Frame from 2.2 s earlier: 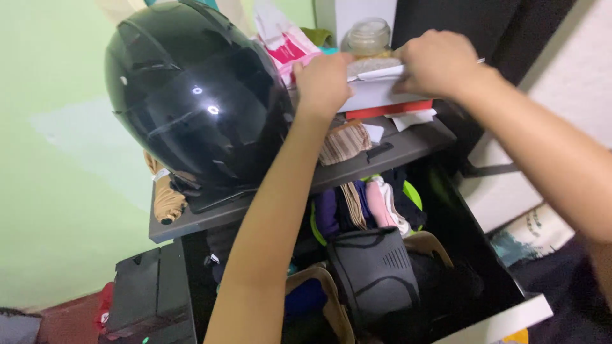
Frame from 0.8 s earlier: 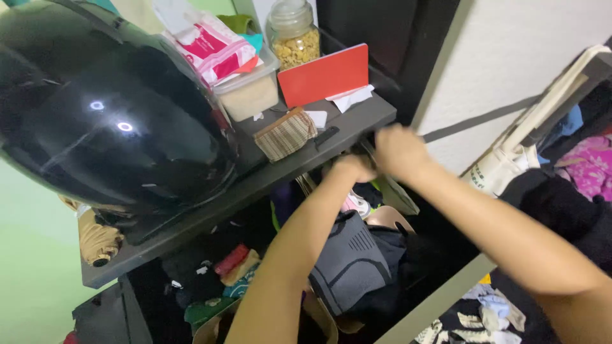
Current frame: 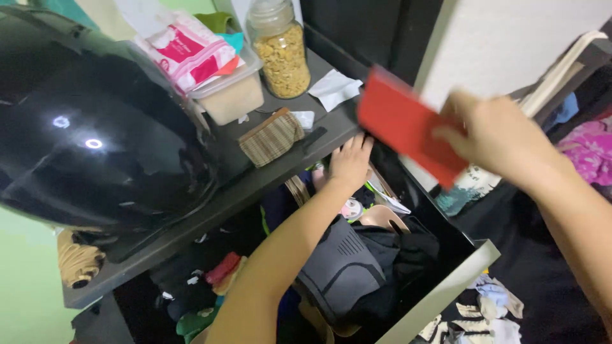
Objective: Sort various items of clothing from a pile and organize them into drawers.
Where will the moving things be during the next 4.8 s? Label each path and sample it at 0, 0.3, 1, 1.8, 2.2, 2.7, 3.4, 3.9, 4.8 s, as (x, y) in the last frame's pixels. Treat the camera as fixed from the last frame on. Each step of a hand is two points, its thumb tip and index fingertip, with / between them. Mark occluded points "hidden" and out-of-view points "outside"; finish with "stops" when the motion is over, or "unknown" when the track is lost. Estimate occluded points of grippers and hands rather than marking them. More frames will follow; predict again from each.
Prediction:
red notebook: (413, 127) (425, 199) (407, 201) (362, 181) (375, 178) (368, 155) hidden hidden hidden
brown striped pouch: (272, 138) (272, 138) (272, 138) (272, 138) (272, 138) (272, 138) (272, 138) (272, 132) (423, 175)
left hand: (367, 173)/(365, 138) (365, 164)/(361, 157) (369, 165)/(373, 167) (327, 166)/(334, 150) (351, 166)/(363, 156) (350, 156)/(363, 140) (357, 154)/(351, 147) (330, 188)/(330, 180) (357, 167)/(362, 160)
right hand: (438, 135)/(450, 119) (440, 196)/(450, 188) (422, 206)/(424, 194) (372, 176)/(377, 169) (376, 196)/(373, 170) (382, 172)/(384, 167) (338, 145)/(334, 140) (259, 144)/(242, 118) (426, 186)/(422, 160)

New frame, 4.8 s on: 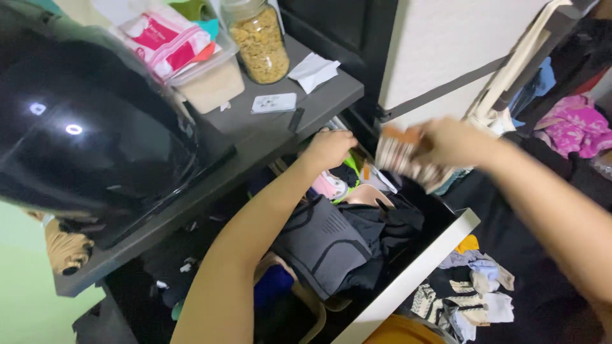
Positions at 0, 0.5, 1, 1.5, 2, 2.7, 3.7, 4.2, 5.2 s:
white paper envelopes: (375, 170) (375, 170) (375, 170) (360, 152) (358, 142) (356, 135) (365, 140) (365, 134) (365, 134)
brown striped pouch: (411, 156) (370, 166) (361, 157) (352, 146) (336, 130) stops
left hand: (346, 153)/(351, 147) (350, 148)/(356, 147) (345, 138)/(349, 137) (371, 175)/(384, 175) (381, 196)/(381, 194) (362, 167)/(361, 164) (346, 146)/(350, 142) (335, 135)/(332, 132) (359, 146)/(359, 139)
right hand: (414, 164)/(408, 140) (377, 179)/(376, 172) (363, 176)/(362, 176) (417, 159)/(403, 157) (398, 214)/(400, 210) (385, 176)/(383, 164) (362, 175)/(368, 175) (361, 167)/(363, 162) (411, 202)/(397, 194)

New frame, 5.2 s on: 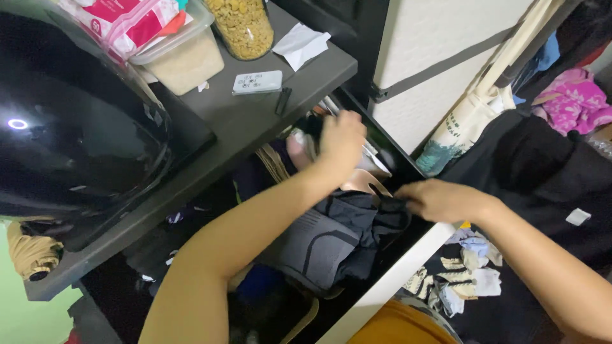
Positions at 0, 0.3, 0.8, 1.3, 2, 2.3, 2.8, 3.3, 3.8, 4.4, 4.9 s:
white paper envelopes: (368, 151) (368, 151) (368, 151) (368, 151) (365, 164) (339, 120) (351, 152) (341, 131) stops
grey knee sleeve with black lines: (311, 248) (311, 248) (312, 245) (350, 228) (496, 161) (449, 155) (453, 162) (461, 157) (397, 135) (373, 178) (377, 189)
left hand: (355, 139)/(355, 132) (367, 181)/(374, 173) (312, 222)/(312, 196) (321, 227)/(310, 196) (361, 153)/(362, 153) (364, 161)/(361, 163) (353, 155)/(354, 155) (358, 179)/(363, 166) (373, 213)/(384, 189) (372, 213)/(381, 191) (365, 214)/(356, 189)
right hand: (411, 202)/(395, 193) (377, 248)/(382, 242) (351, 240)/(345, 216) (357, 230)/(347, 190) (501, 182)/(516, 177) (451, 172)/(458, 164) (453, 180)/(458, 174) (462, 175)/(469, 169) (416, 158)/(420, 153) (402, 204)/(394, 180) (398, 205)/(402, 200)

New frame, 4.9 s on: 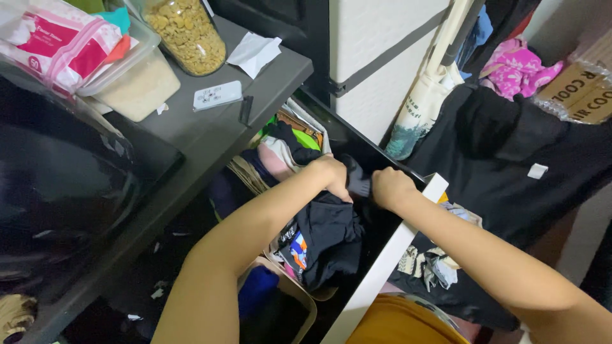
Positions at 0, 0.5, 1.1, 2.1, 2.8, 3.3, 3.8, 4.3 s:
grey knee sleeve with black lines: (356, 178) (353, 172) (369, 170) (369, 170) hidden hidden hidden hidden
black knee sleeve: (521, 132) (521, 132) (521, 132) (521, 132) (525, 150) (526, 139) (384, 114) (385, 151)
left hand: (348, 204)/(335, 182) (340, 178)/(353, 158) (344, 161)/(341, 156) (368, 188)/(359, 179) (502, 196)/(491, 184) (530, 212)/(504, 119) (362, 143)/(347, 112) (340, 131)/(338, 135)
right hand: (378, 189)/(381, 184) (362, 203)/(370, 200) (393, 179)/(396, 170) (502, 163)/(500, 154) (520, 131)/(522, 132) (532, 135)/(510, 120) (382, 114)/(397, 87) (392, 160)/(396, 140)

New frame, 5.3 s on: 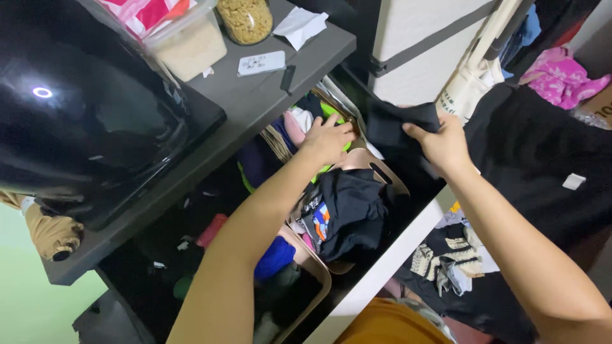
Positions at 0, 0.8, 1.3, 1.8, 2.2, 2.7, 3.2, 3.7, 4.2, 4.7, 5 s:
white paper envelopes: (339, 100) (336, 98) (333, 97) (328, 95) (352, 110) (346, 95) stops
black knee sleeve: (402, 131) (406, 132) (404, 137) (371, 134) (374, 145) (362, 129) (375, 125) (380, 124) (365, 133) stops
left hand: (344, 155)/(355, 138) (356, 136)/(355, 137) (362, 121)/(361, 123) (350, 121)/(344, 121) (359, 130)/(352, 122) (353, 126)/(357, 118) (363, 121)/(361, 117) (365, 132)/(368, 114) (357, 141)/(351, 123) (357, 148)/(351, 127) (354, 149)/(361, 134)
right hand: (403, 127)/(399, 112) (414, 138)/(412, 119) (410, 142)/(408, 126) (392, 146)/(371, 128) (378, 163)/(374, 138) (379, 133)/(373, 119) (362, 156)/(360, 150) (386, 168)/(376, 153) (373, 148)/(376, 131) (378, 137)/(381, 131) (376, 141)/(372, 134)

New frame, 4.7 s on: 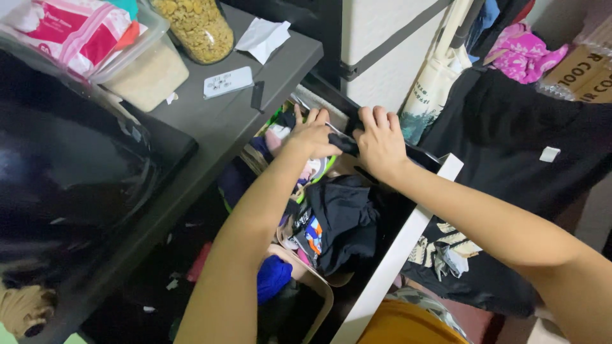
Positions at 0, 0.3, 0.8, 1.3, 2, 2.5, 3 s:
grey and black patterned sock: hidden hidden hidden (395, 201) (395, 201) (392, 171) (404, 187)
left hand: (338, 157)/(329, 135) (337, 159)/(341, 141) (331, 147)/(337, 133) (529, 137)/(509, 134) (394, 205)/(390, 205) (402, 169)/(388, 168) (407, 181)/(407, 180)
right hand: (359, 145)/(361, 138) (358, 149)/(352, 142) (360, 163)/(356, 137) (547, 129)/(535, 158) (476, 240)/(475, 244) (453, 216)/(445, 215) (427, 188)/(434, 172)

